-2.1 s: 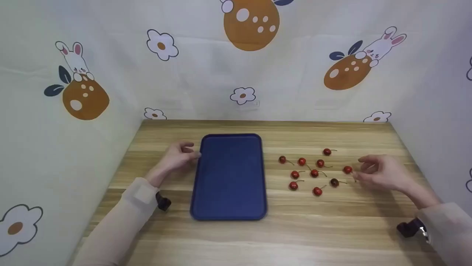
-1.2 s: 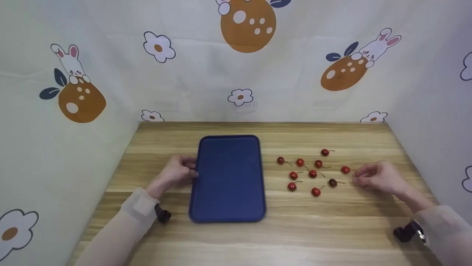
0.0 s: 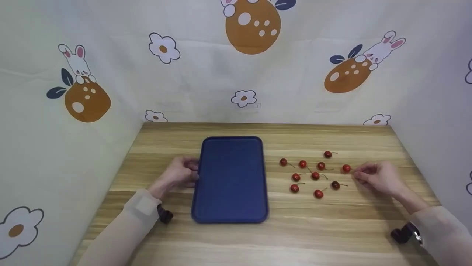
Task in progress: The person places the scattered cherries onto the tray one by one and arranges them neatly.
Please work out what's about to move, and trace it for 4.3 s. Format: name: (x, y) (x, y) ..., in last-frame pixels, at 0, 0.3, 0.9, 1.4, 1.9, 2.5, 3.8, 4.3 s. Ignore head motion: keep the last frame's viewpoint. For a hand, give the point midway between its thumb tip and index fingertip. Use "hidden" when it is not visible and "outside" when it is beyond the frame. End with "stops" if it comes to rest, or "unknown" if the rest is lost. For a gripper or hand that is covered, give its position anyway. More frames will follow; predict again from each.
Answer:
red cherry with stem: (346, 168) (343, 163) (329, 153) (312, 144) (292, 137) (264, 130) (218, 142) (217, 146)
right hand: (350, 176) (349, 172) (337, 159) (320, 149) (299, 140) (271, 133) (222, 144) (220, 147)

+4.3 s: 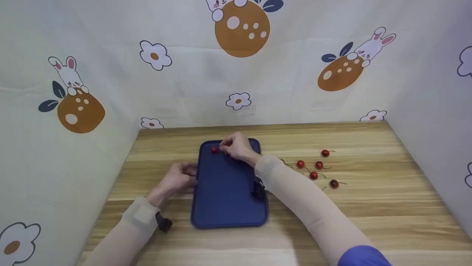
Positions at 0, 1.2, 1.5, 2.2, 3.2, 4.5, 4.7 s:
right hand: (217, 151) (219, 152) (219, 150) (222, 149) (254, 150) (331, 148) (333, 149)

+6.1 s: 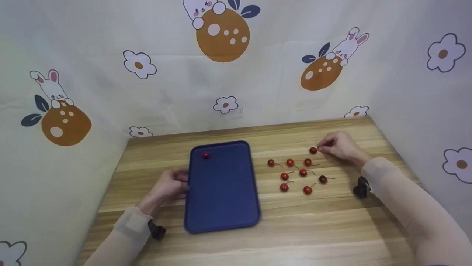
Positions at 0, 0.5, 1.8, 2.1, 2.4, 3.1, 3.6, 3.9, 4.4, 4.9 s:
red cherry with stem: (313, 150) (313, 151) (313, 144) (313, 143) (310, 139) (290, 137) (273, 138) (262, 138) (247, 139) (237, 142)
right hand: (315, 151) (317, 152) (316, 149) (317, 148) (314, 145) (295, 141) (278, 142) (267, 143) (253, 143) (243, 146)

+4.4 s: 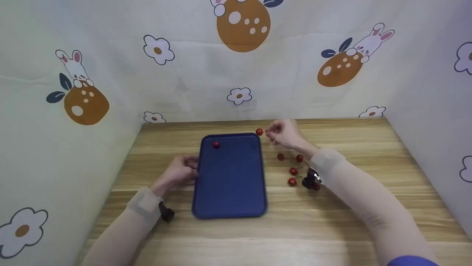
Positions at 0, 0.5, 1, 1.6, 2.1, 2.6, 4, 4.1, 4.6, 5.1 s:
red cherry with stem: (259, 132) (248, 133) (241, 137) (235, 141) stops
right hand: (264, 136) (254, 138) (246, 140) (239, 143) (237, 144) (237, 144) (250, 134) (252, 133) (264, 135) (279, 138)

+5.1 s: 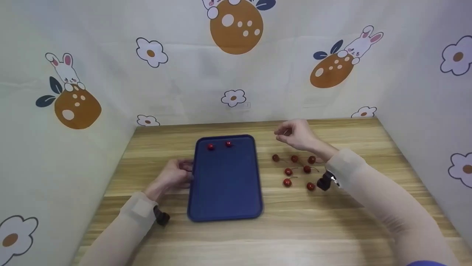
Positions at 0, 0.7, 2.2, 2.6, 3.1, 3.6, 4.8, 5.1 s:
red cherry with stem: (311, 160) (311, 160) (311, 159) (310, 159) (310, 159) (313, 157) (280, 146) (268, 146)
right hand: (274, 139) (305, 150) (313, 165) (312, 165) (313, 164) (317, 162) (284, 151) (272, 150)

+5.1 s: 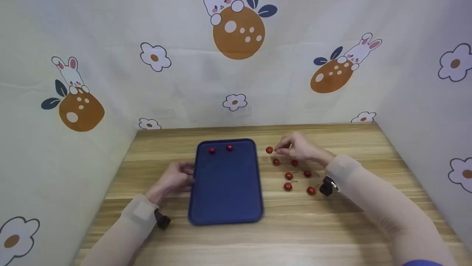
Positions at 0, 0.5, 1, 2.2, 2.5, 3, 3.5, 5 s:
red cherry with stem: (269, 150) (256, 148) (248, 145) (244, 147) stops
right hand: (273, 154) (259, 151) (251, 147) (247, 150) (247, 149) (254, 143) (268, 145) (329, 184)

